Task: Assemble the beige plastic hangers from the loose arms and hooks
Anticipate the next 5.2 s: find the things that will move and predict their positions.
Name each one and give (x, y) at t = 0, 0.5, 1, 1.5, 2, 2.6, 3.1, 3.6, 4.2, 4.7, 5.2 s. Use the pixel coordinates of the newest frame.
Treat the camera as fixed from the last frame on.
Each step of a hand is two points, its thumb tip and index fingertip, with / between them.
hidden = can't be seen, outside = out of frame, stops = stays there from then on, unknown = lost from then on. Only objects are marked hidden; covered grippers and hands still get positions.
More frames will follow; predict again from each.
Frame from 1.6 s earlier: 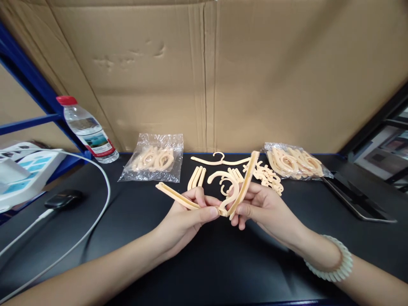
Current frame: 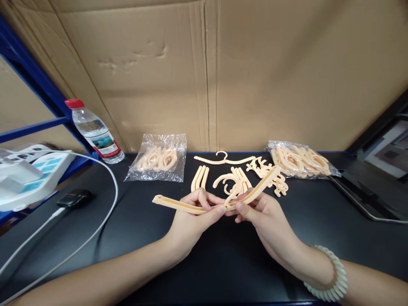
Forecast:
beige hanger arm with hook: (188, 207) (189, 192) (212, 164) (213, 162) (212, 166) stops
beige hanger arm: (258, 189) (242, 184) (247, 160) (240, 161) (246, 164) stops
beige hanger arm: (195, 178) (195, 178) (195, 178) (195, 178) (197, 180) (204, 207) (203, 206) (204, 209) (205, 215) (201, 216) (200, 217)
beige hanger arm: (200, 178) (200, 178) (200, 178) (200, 178) (201, 179) (210, 205) (210, 205) (210, 208) (210, 215) (209, 216) (208, 218)
beige hanger arm: (205, 178) (205, 178) (205, 178) (205, 178) (206, 180) (215, 206) (215, 207) (216, 210) (215, 219) stops
beige hanger hook: (228, 178) (228, 178) (228, 178) (228, 178) (231, 188) (240, 233) (248, 226) stops
pile of small beige clips: (269, 174) (269, 174) (269, 174) (269, 174) (269, 174) (269, 174) (266, 171) (271, 178) (291, 208) (311, 240) (311, 240)
left hand: (226, 207)/(206, 214) (212, 188)/(199, 197) (203, 163)/(200, 162) (211, 161)/(213, 154) (222, 211)/(221, 184) (237, 259)/(231, 213) (233, 258)/(232, 216) (230, 265)/(236, 230) (215, 258)/(220, 233) (208, 252)/(222, 234) (217, 261)/(222, 243)
right hand: (233, 202)/(235, 202) (258, 168)/(258, 167) (259, 152)/(262, 153) (249, 151)/(248, 146) (228, 206)/(223, 183) (244, 263)/(231, 222) (260, 183)/(254, 167) (260, 188)/(251, 178) (287, 226)/(271, 204) (311, 270)/(292, 242) (283, 275)/(275, 259)

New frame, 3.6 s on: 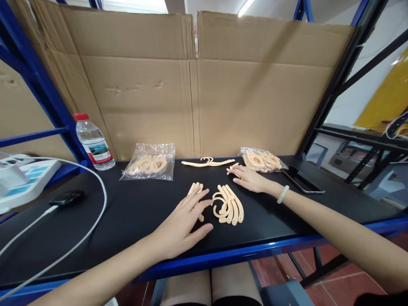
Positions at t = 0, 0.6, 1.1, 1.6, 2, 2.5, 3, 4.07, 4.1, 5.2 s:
beige hanger arm: (190, 191) (190, 194) (187, 196) (187, 195) (186, 195) (191, 193) (191, 194) (194, 187) (193, 188) (183, 210)
beige hanger arm: (239, 203) (239, 203) (239, 203) (239, 203) (234, 194) (233, 196) (231, 192) (229, 188) stops
beige hanger arm: (234, 205) (234, 205) (234, 205) (234, 205) (229, 195) (229, 197) (227, 193) (227, 190) stops
beige hanger arm: (229, 204) (229, 204) (229, 204) (229, 204) (225, 195) (225, 197) (223, 193) stops
beige hanger hook: hidden hidden hidden (222, 197) (220, 195) (221, 194) (224, 200) (248, 188) (249, 188) (231, 203)
beige hanger hook: (217, 211) (217, 211) (217, 211) (217, 211) (215, 211) (217, 193) stops
pile of small beige clips: (241, 173) (252, 187) stops
left hand: (209, 225)/(213, 203) (198, 221)/(202, 206) (193, 220)/(204, 209) (199, 224)/(203, 213) (217, 254)/(206, 213) (206, 231)/(201, 197) (200, 214)/(210, 213) (207, 212)/(212, 211) (208, 211)/(213, 211) (213, 213)/(210, 212)
right hand: (233, 179)/(227, 174) (249, 198)/(240, 189) (253, 207)/(245, 196) (243, 223)/(239, 215) (221, 243)/(218, 206) (237, 222)/(229, 201) (232, 208)/(223, 211) (251, 190)/(248, 190) (253, 189)/(249, 190) (223, 210)/(220, 212)

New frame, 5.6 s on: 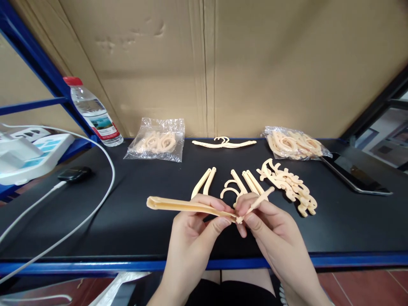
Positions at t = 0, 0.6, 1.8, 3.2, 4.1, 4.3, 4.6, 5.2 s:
beige hanger arm: (189, 207) (189, 222) (197, 208) (184, 216) (189, 199) stops
beige hanger arm: (256, 184) (256, 184) (256, 184) (267, 190) (265, 193) stops
beige hanger hook: (256, 203) (256, 208) (235, 185) (236, 186) (222, 190) (220, 191) (217, 191) (216, 204)
left hand: (231, 214)/(227, 212) (236, 219)/(228, 221) (240, 220)/(227, 219) (235, 217)/(229, 220) (222, 212)/(204, 202) (222, 213)/(205, 201) (222, 211)/(204, 203) (222, 216)/(216, 210)
right hand: (243, 212)/(241, 219) (242, 212)/(240, 221) (236, 210)/(235, 227) (283, 204)/(279, 205) (247, 206)/(235, 206) (236, 215)/(226, 215) (234, 217)/(230, 217) (237, 215)/(231, 193)

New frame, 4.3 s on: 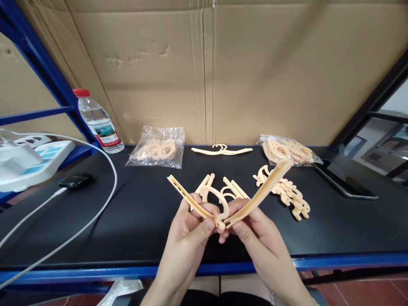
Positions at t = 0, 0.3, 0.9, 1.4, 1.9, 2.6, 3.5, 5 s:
beige hanger arm: (191, 201) (190, 201) (190, 203) (191, 202) (190, 201) (193, 215) (190, 215) (184, 205)
beige hanger arm: (259, 196) (258, 196) (261, 198) (257, 195) (256, 194) (263, 193) (254, 193) (266, 208)
beige hanger hook: (219, 196) (215, 196) (215, 208) (229, 220) (236, 206) (231, 193) (217, 221) (220, 187)
left hand: (221, 216)/(205, 206) (221, 214)/(204, 207) (221, 219)/(215, 213) (221, 218)/(214, 213) (221, 215)/(206, 213) (237, 225)/(206, 224) (234, 229)/(209, 226) (220, 212)/(197, 212)
right hand: (234, 218)/(225, 217) (232, 220)/(228, 219) (235, 218)/(229, 198) (234, 221)/(228, 200) (234, 218)/(229, 199) (239, 217)/(236, 206) (242, 223)/(233, 201) (266, 200)/(268, 192)

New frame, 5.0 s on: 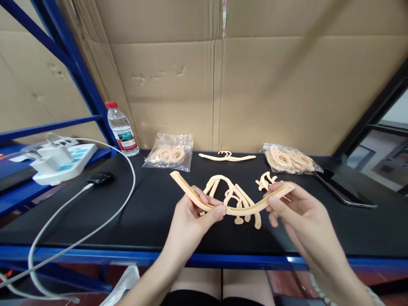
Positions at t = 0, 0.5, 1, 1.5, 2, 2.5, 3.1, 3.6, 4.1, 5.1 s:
beige hanger arm: (196, 199) (212, 172) (212, 158) (215, 164) stops
beige hanger arm: (214, 188) (214, 188) (214, 188) (214, 188) (214, 188) (214, 191) (222, 191) (221, 192) (219, 195) (219, 195)
beige hanger arm: (265, 203) (256, 171) (242, 158) (240, 164) (244, 164) stops
beige hanger arm: (251, 202) (251, 202) (251, 202) (251, 202) (251, 202) (247, 197) (246, 193) (248, 195) (247, 192) (249, 190)
beige hanger arm: (244, 201) (244, 201) (244, 201) (244, 201) (244, 201) (241, 195) (241, 191) stops
beige hanger hook: (226, 184) (237, 152) (229, 143) (228, 155) stops
beige hanger hook: (236, 197) (236, 197) (236, 197) (236, 197) (236, 197) (235, 194) (235, 190) (236, 188) (236, 188) (232, 193)
left hand: (226, 206)/(207, 206) (208, 169)/(203, 167) (209, 151)/(209, 146) (212, 158)/(213, 153) (215, 156)/(217, 154) (213, 220)/(222, 209) (220, 217)/(231, 213) (219, 224)/(230, 212) (216, 221)/(221, 209) (215, 222)/(219, 208)
right hand: (265, 198)/(267, 192) (264, 165)/(264, 164) (247, 150)/(245, 146) (245, 159)/(243, 155) (258, 153)/(254, 156) (251, 229)/(241, 212) (251, 212)/(241, 204) (255, 216)/(245, 209) (245, 212)/(244, 206) (238, 207)/(239, 208)

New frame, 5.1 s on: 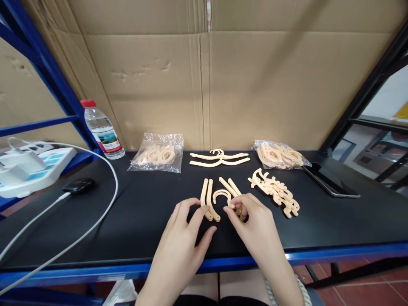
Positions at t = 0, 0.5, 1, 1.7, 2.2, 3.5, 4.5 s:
beige hanger arm: (209, 197) (209, 197) (210, 196) (212, 189) (201, 187) (191, 214) (192, 212)
beige hanger hook: (226, 195) (229, 196) (228, 196) (254, 198) (259, 198) (245, 197) (239, 196)
left hand: (207, 225)/(210, 210) (208, 224)/(211, 212) (209, 221)/(219, 210) (208, 217)/(224, 215) (217, 217)/(225, 219) (226, 219)/(220, 217) (229, 220)/(219, 221)
right hand: (230, 207)/(231, 208) (235, 212)/(234, 212) (233, 212)/(231, 211) (254, 204)/(254, 195) (244, 206)/(244, 206) (232, 212)/(229, 221) (227, 213)/(226, 221)

